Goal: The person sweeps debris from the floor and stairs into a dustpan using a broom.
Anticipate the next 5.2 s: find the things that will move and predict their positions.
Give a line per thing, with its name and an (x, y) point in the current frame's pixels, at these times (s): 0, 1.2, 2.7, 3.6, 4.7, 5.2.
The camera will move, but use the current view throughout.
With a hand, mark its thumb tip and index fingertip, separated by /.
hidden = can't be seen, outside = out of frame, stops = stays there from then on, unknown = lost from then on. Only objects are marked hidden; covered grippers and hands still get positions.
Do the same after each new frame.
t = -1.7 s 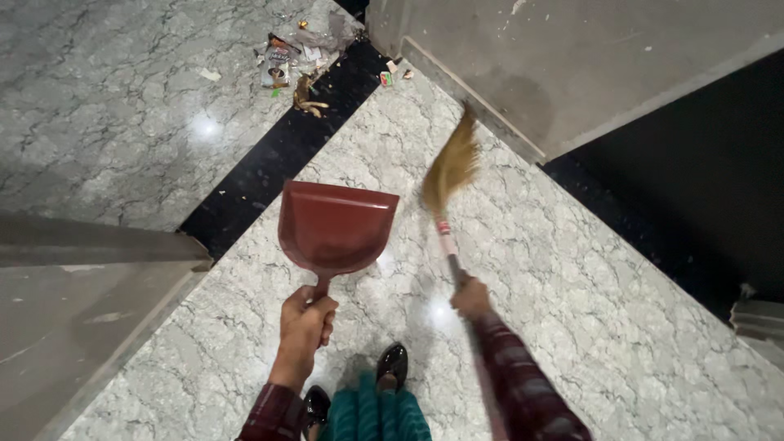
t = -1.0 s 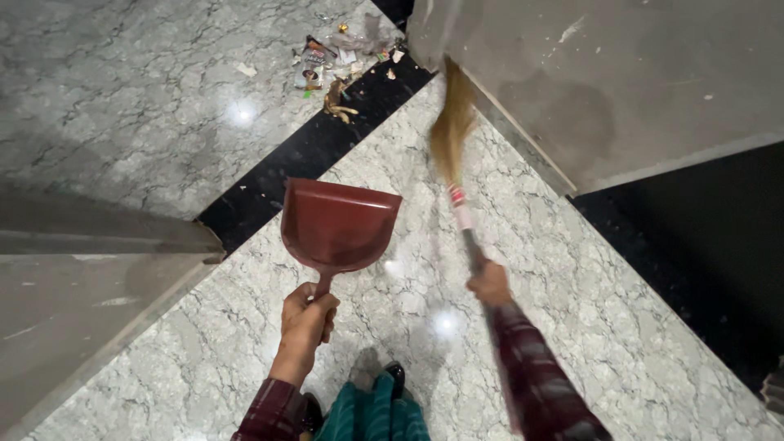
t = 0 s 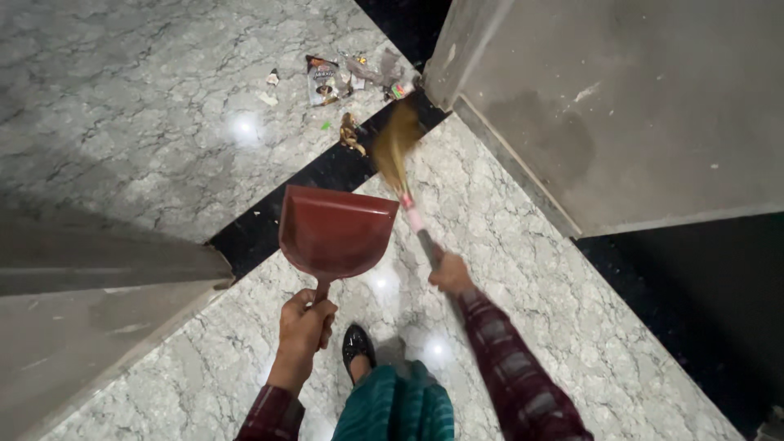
maroon plastic dustpan: (336, 233) (330, 177) (360, 213) (390, 192) (321, 184) (272, 188)
grass broom with pink handle: (410, 206) (439, 171) (447, 94) (471, 106) (356, 100) (353, 152)
silver printed wrapper: (325, 81) (325, 81) (325, 81) (325, 81) outside outside
brown banana peel: (352, 135) (352, 135) (396, 28) (414, 1) stops
crumpled grey paper strip: (380, 69) (380, 69) (352, 1) hidden outside outside
left hand: (332, 305)/(330, 306) (326, 246)/(326, 247) (394, 272)/(389, 273) (418, 250)/(414, 252) (352, 243)/(352, 245) (302, 246)/(303, 248)
right hand: (435, 278)/(435, 255) (449, 246)/(454, 219) (511, 154)/(487, 136) (536, 163)/(513, 147) (439, 174)/(411, 157) (429, 181)/(407, 175)

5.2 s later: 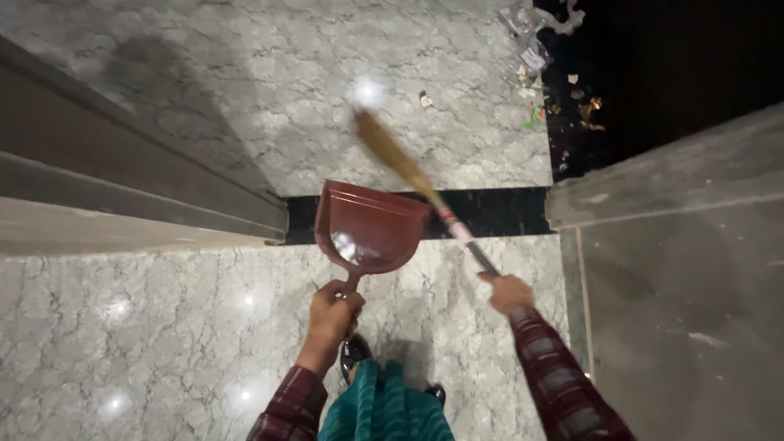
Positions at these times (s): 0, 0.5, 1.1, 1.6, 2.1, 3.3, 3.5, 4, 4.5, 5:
maroon plastic dustpan: (370, 230) (343, 198) (370, 147) (371, 108) (354, 72) outside outside outside outside outside
grass broom with pink handle: (450, 219) (397, 139) (486, 125) (306, 92) (474, 85) (433, 2) outside (484, 31) outside outside
left hand: (359, 298)/(358, 297) (338, 270)/(337, 269) (371, 213)/(369, 212) (375, 174)/(371, 174) (354, 137)/(353, 139) (341, 60)/(337, 63) (348, 48)/(345, 52) (378, 11)/(376, 17) outside outside
right hand: (496, 293)/(480, 271) (446, 242)/(426, 213) (503, 198)/(492, 176) (435, 179)/(414, 168) (488, 155)/(478, 135) (445, 103)/(440, 76) (414, 99)/(406, 92) (498, 102)/(490, 83) (440, 58)/(430, 51) (475, 27)/(474, 11)

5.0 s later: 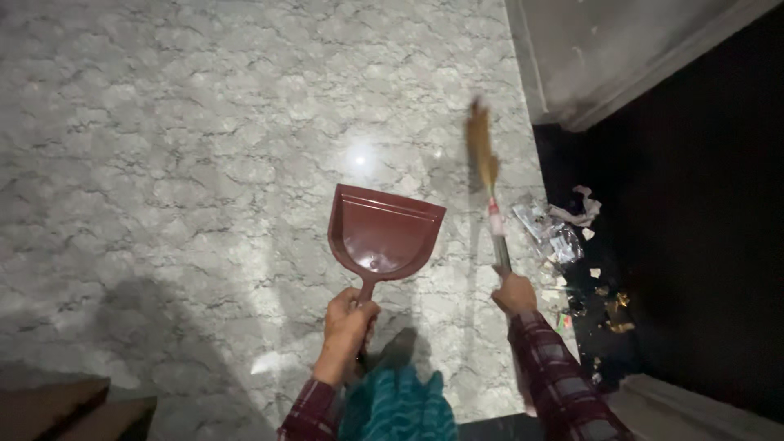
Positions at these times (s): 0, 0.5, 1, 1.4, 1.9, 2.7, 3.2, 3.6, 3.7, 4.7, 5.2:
maroon plastic dustpan: (383, 234) (367, 181) (352, 153) (361, 108) (372, 64) (359, 3) outside outside outside outside outside
grass broom with pink handle: (495, 212) (323, 146) (450, 140) (314, 110) (450, 72) (456, 49) outside (444, 14) outside outside outside
left hand: (376, 305)/(373, 306) (359, 247)/(357, 249) (345, 219)/(343, 220) (355, 170)/(354, 174) (368, 126)/(364, 128) (350, 57)/(349, 60) (302, 3)/(300, 7) outside outside outside outside
right hand: (497, 293)/(493, 267) (435, 265)/(419, 249) (457, 229)/(452, 202) (430, 202)/(411, 189) (460, 155)/(455, 131) (462, 117)/(458, 99) (389, 81)/(374, 70) (441, 73)/(440, 59) (433, 59)/(434, 41) outside outside

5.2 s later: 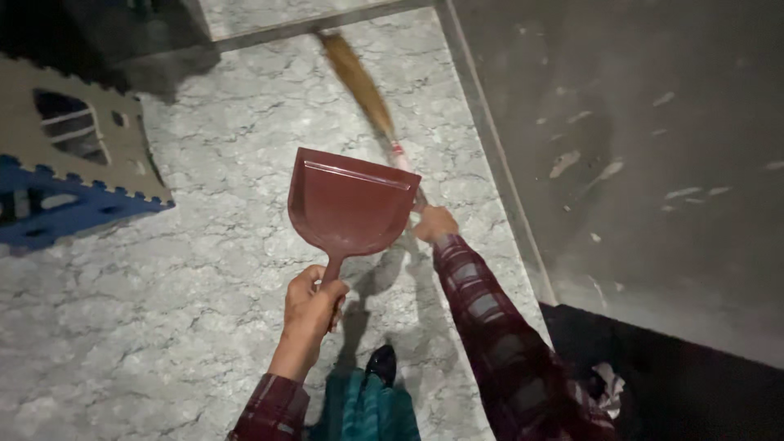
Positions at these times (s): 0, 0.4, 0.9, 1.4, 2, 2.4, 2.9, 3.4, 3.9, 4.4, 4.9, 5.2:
maroon plastic dustpan: (350, 205) (416, 235) (459, 345) outside outside outside outside outside outside outside outside outside
grass broom with pink handle: (398, 152) (475, 229) (477, 350) outside outside outside outside outside outside outside outside outside
left hand: (342, 285)/(338, 288) (382, 311)/(377, 311) (395, 394)/(388, 392) outside outside outside outside outside outside outside outside outside
right hand: (407, 230)/(411, 210) (464, 311)/(464, 281) (446, 434)/(451, 399) outside outside outside outside outside outside outside outside outside

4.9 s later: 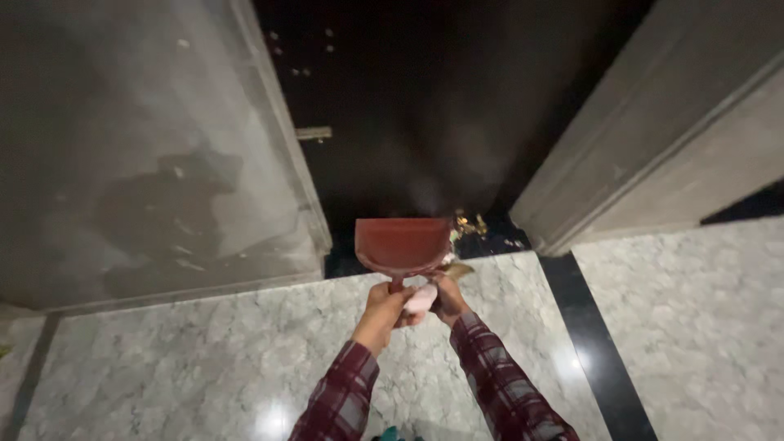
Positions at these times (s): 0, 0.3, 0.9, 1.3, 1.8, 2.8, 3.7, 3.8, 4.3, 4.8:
maroon plastic dustpan: (402, 246) (367, 214) (328, 180) (320, 176) (322, 174) (303, 192) (296, 201) stops
grass broom with pink handle: (434, 287) (399, 246) (367, 206) (367, 209) (372, 178) (353, 207) (335, 202) (335, 202) (341, 206) (344, 206)
dark brown door: (429, 98) (429, 98) (429, 98) (429, 98) (429, 98) (429, 98) (388, 68) (393, 70) (417, 60) (429, 50)
left hand: (413, 288)/(415, 291) (383, 259)/(381, 254) (372, 200)/(327, 199) (370, 164)/(359, 170) (372, 147)/(358, 154) (344, 162)/(332, 181) (328, 158)/(319, 178) (328, 159)/(320, 179) (334, 165)/(324, 181) (340, 169)/(337, 176)
right hand: (432, 273)/(424, 271) (405, 235)/(391, 239) (362, 202)/(359, 216) (363, 186)/(353, 198) (360, 170)/(359, 172) (348, 166)/(356, 163) (327, 172)/(336, 151) (330, 170)/(341, 148) (348, 143)/(369, 120) (372, 124)/(377, 113)

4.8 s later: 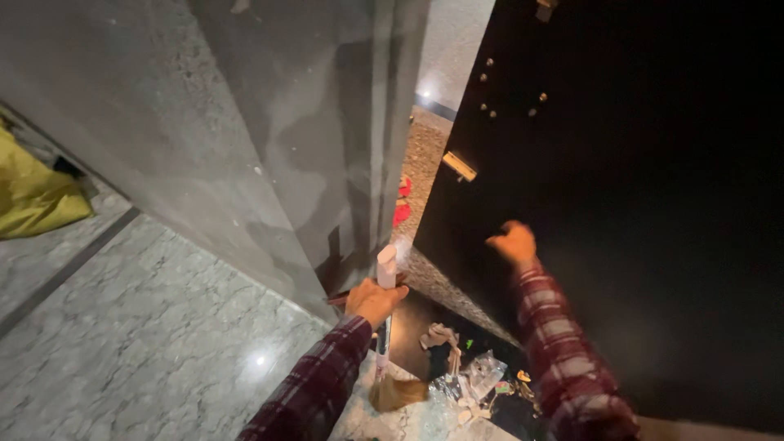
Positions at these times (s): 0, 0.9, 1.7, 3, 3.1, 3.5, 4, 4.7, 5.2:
maroon plastic dustpan: (342, 299) (393, 342) outside outside outside outside outside outside outside
grass broom with pink handle: (383, 339) (425, 383) outside outside outside outside outside outside outside
dark brown door: (619, 196) (645, 396) stops
silver printed wrapper: (481, 375) (481, 375) (481, 375) (481, 375) (481, 375) (481, 375) (481, 375) (471, 362) (455, 352)
brown banana peel: (535, 411) (535, 411) (535, 411) (535, 411) (535, 411) (535, 411) (513, 385) (498, 381) (498, 381)
crumpled grey paper strip: (441, 341) (441, 341) (441, 341) (441, 341) (441, 341) (441, 341) (441, 341) (432, 344) (419, 352)
left hand: (407, 296)/(402, 293) (459, 390)/(434, 372) outside/(405, 435) outside outside outside outside outside outside
right hand: (489, 239)/(503, 228) (425, 351)/(412, 352) outside outside outside outside outside outside outside

